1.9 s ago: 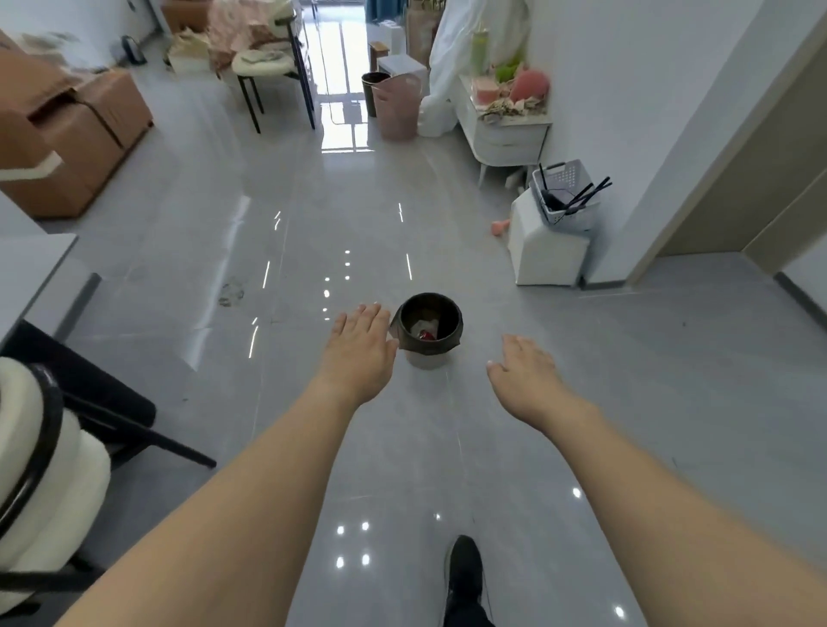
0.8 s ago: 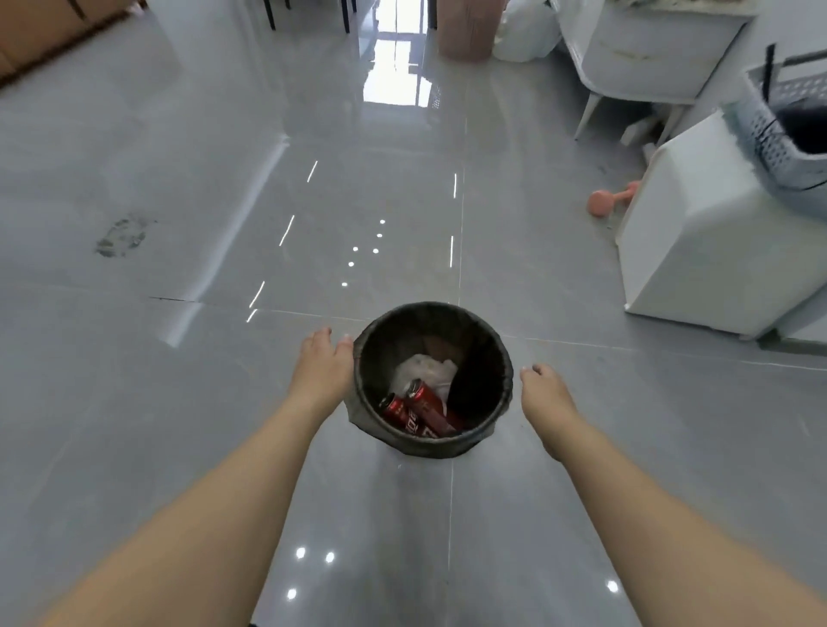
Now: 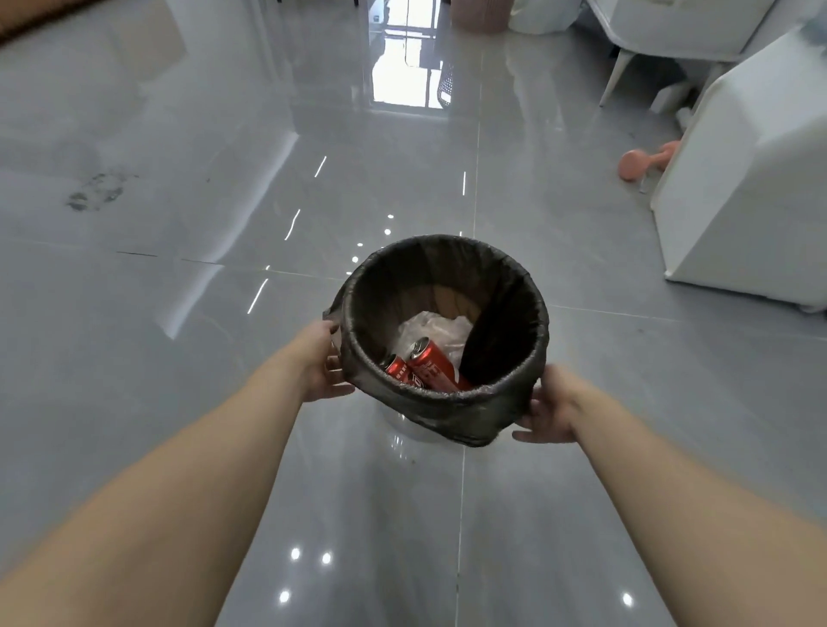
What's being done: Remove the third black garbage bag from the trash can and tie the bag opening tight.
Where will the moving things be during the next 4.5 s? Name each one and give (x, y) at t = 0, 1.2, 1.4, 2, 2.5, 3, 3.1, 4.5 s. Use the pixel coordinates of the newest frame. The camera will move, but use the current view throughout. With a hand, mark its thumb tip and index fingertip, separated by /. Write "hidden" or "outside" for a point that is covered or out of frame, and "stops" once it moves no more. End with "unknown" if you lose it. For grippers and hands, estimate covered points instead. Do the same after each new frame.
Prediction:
black garbage bag with trash: (442, 340) (446, 322) (447, 323) (452, 309) (457, 301) (463, 328) (461, 334) (89, 291)
left hand: (348, 329)/(361, 349) (339, 321)/(351, 321) (340, 324)/(352, 324) (310, 230)/(333, 226) (320, 221)/(342, 222) (363, 275)/(345, 284) (371, 297)/(331, 301) outside
right hand: (526, 373)/(512, 394) (542, 301)/(532, 317) (555, 321)/(527, 332) (596, 221)/(582, 229) (615, 203)/(598, 192) (560, 256)/(574, 293) (544, 294)/(572, 303) (131, 237)/(125, 233)

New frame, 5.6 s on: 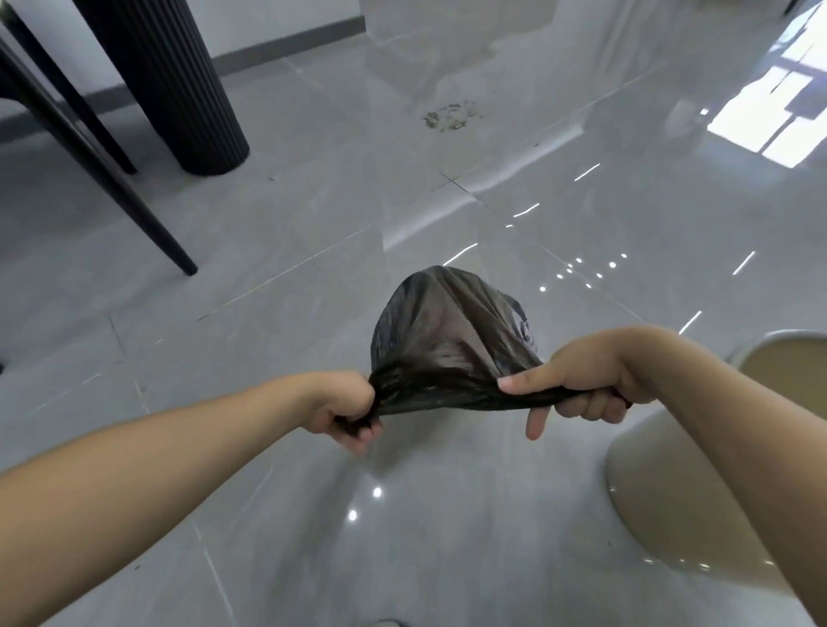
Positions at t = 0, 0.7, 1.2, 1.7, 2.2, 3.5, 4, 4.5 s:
black garbage bag with trash: (452, 343) (508, 358) (534, 459) (512, 453) (490, 451) (472, 424) (479, 427) (478, 427)
left hand: (353, 406)/(379, 418) (431, 314)/(399, 313) (468, 453)/(454, 446) (450, 397)/(425, 396) (484, 310)/(472, 320) (507, 300)/(503, 320) (496, 319)/(502, 340) (508, 338)/(500, 324)
right hand: (494, 387)/(538, 444) (627, 320)/(630, 346) (586, 343)/(573, 321) (508, 409)/(485, 402) (484, 422)/(475, 430) (503, 400)/(511, 402) (537, 394)/(544, 380) (538, 377)/(545, 378)

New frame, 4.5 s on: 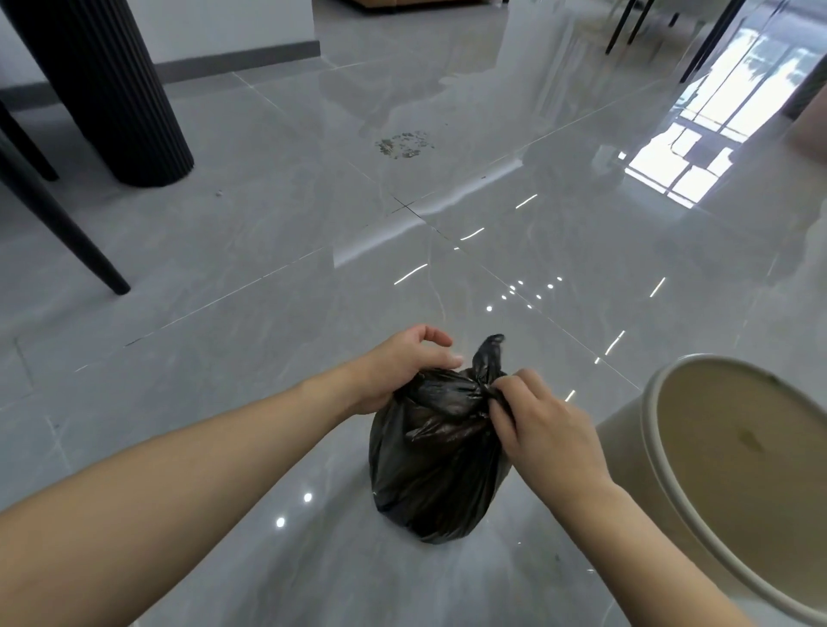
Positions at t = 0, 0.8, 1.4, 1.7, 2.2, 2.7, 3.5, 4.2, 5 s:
black garbage bag with trash: (437, 452) (436, 465) (443, 469) (445, 469) (450, 477) (436, 469) (426, 471) (430, 469) (449, 521)
left hand: (464, 364)/(456, 350) (443, 386)/(456, 380) (438, 398)/(443, 384) (446, 382)/(443, 358) (492, 442)/(478, 440) (385, 416)/(398, 411) (354, 428)/(363, 447) (370, 412)/(356, 421) (418, 383)/(422, 404)
right hand: (492, 402)/(499, 402) (490, 413)/(510, 430) (510, 418)/(521, 427) (515, 422)/(518, 412) (508, 411)/(504, 403) (517, 390)/(538, 424) (483, 432)/(514, 466) (507, 443)/(521, 471) (461, 473)/(452, 485)

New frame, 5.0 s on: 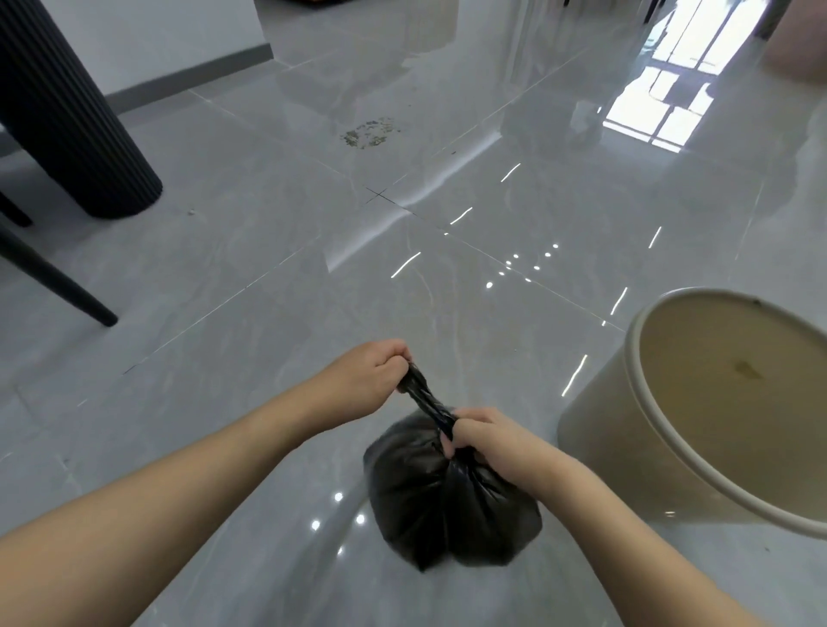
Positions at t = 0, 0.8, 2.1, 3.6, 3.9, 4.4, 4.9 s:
black garbage bag with trash: (447, 491) (450, 451) (469, 482) (465, 449) (463, 448) (475, 453) (469, 442)
left hand: (400, 362)/(407, 383) (416, 367)/(427, 379) (429, 385)/(438, 397) (432, 396)/(424, 407) (429, 394)/(422, 405) (473, 425)/(470, 388) (439, 367)/(423, 396)
right hand: (453, 443)/(446, 456) (473, 411)/(497, 424) (481, 420)/(468, 414) (493, 413)/(497, 419) (503, 418)/(504, 417) (505, 425)/(491, 415) (508, 378)/(511, 370)

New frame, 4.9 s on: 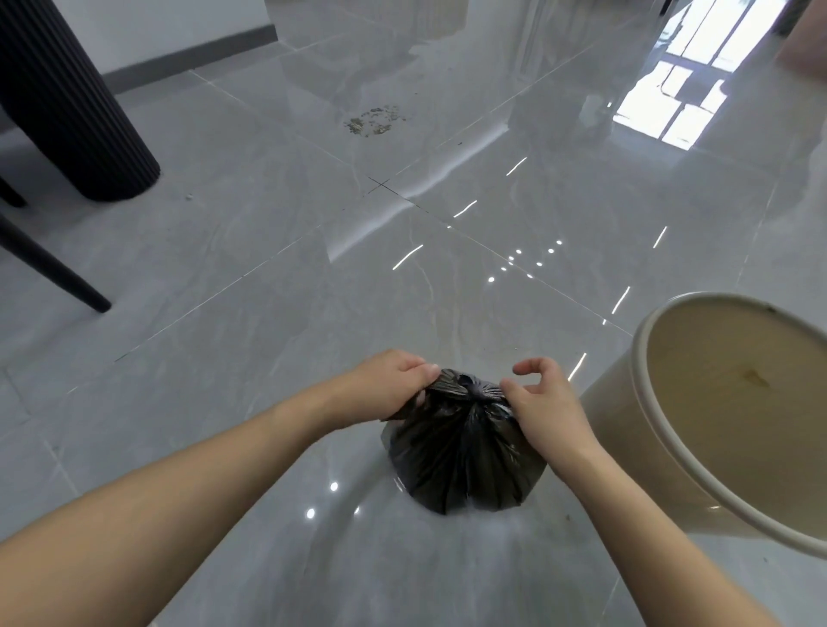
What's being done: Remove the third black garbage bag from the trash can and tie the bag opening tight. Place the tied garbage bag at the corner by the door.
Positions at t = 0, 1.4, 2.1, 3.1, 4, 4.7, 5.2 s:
black garbage bag with trash: (465, 445) (454, 333) hidden hidden hidden hidden hidden
left hand: (437, 366)/(419, 397) (393, 291)/(398, 306) unknown
right hand: (508, 379)/(512, 371) (473, 284)/(466, 298) unknown

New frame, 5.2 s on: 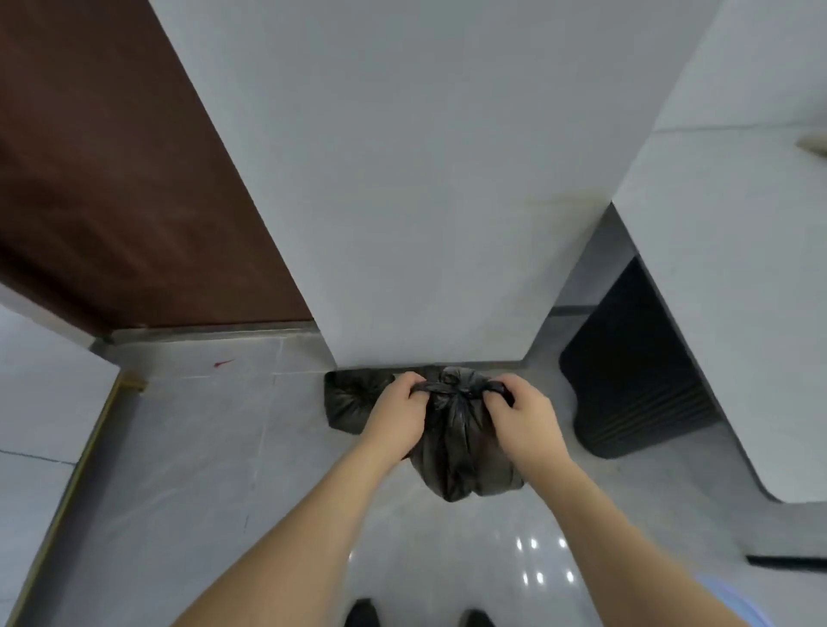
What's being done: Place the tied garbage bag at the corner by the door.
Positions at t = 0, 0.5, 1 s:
black garbage bag with trash: (465, 437) (468, 472) (482, 431)
left hand: (422, 388)/(437, 392) (454, 438)/(461, 438) (473, 398)/(479, 401)
right hand: (491, 392)/(482, 400) (487, 441)/(485, 447) (505, 406)/(500, 409)

